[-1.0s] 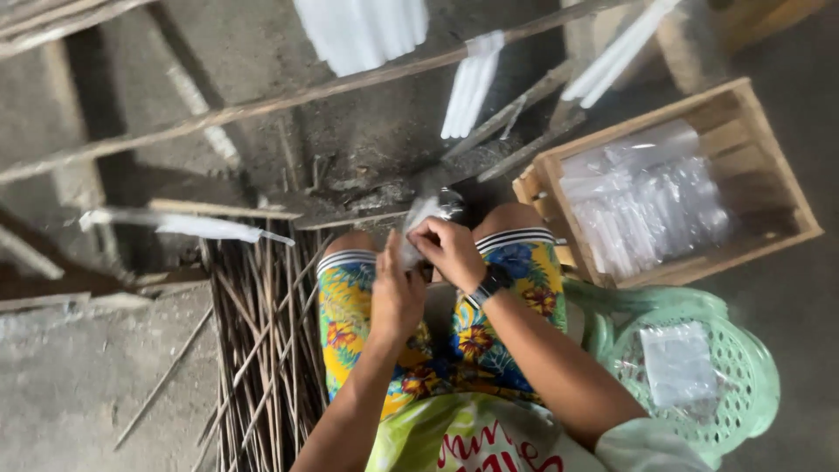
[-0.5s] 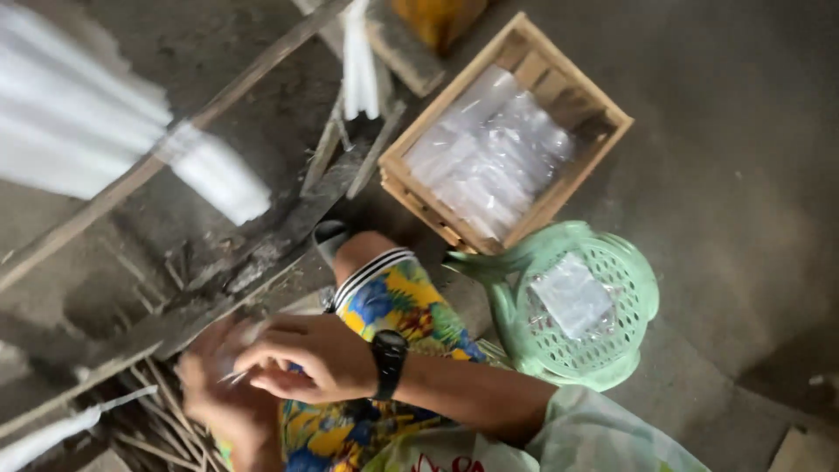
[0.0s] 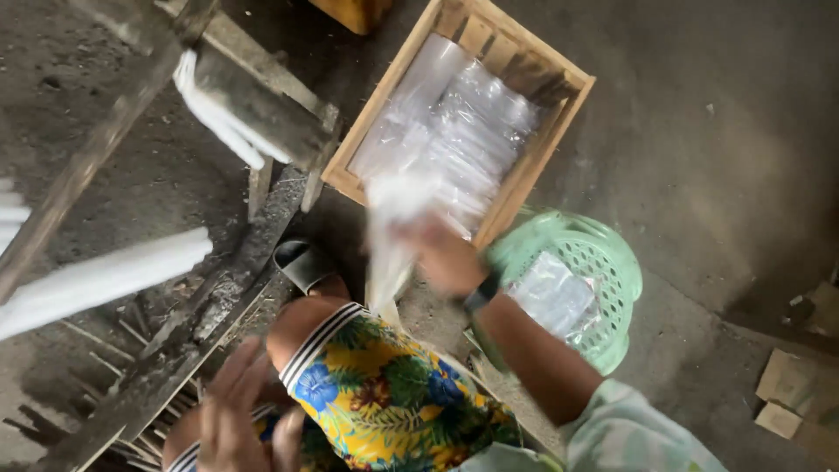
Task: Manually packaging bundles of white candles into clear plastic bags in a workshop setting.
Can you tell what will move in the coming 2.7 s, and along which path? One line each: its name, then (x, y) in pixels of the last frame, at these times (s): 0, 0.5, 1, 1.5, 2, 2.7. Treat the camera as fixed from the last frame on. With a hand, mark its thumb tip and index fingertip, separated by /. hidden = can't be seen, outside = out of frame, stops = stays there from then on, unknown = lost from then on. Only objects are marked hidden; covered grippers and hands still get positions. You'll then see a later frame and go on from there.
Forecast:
bagged bundle of white candles: (396, 220) (436, 177) (448, 180) stops
empty clear plastic bag: (551, 294) (551, 294) (551, 294) (556, 295) (576, 293) (594, 317)
left hand: (293, 412)/(261, 357) (288, 391)/(272, 380) (301, 395)/(287, 381) (291, 436)/(271, 420) (296, 471)/(276, 454) (301, 470)/(284, 453)
right hand: (396, 227)/(397, 234) (459, 171)/(463, 146) (586, 210)/(584, 214) (573, 291)/(583, 280) (624, 289)/(613, 281) (615, 327)/(615, 328)

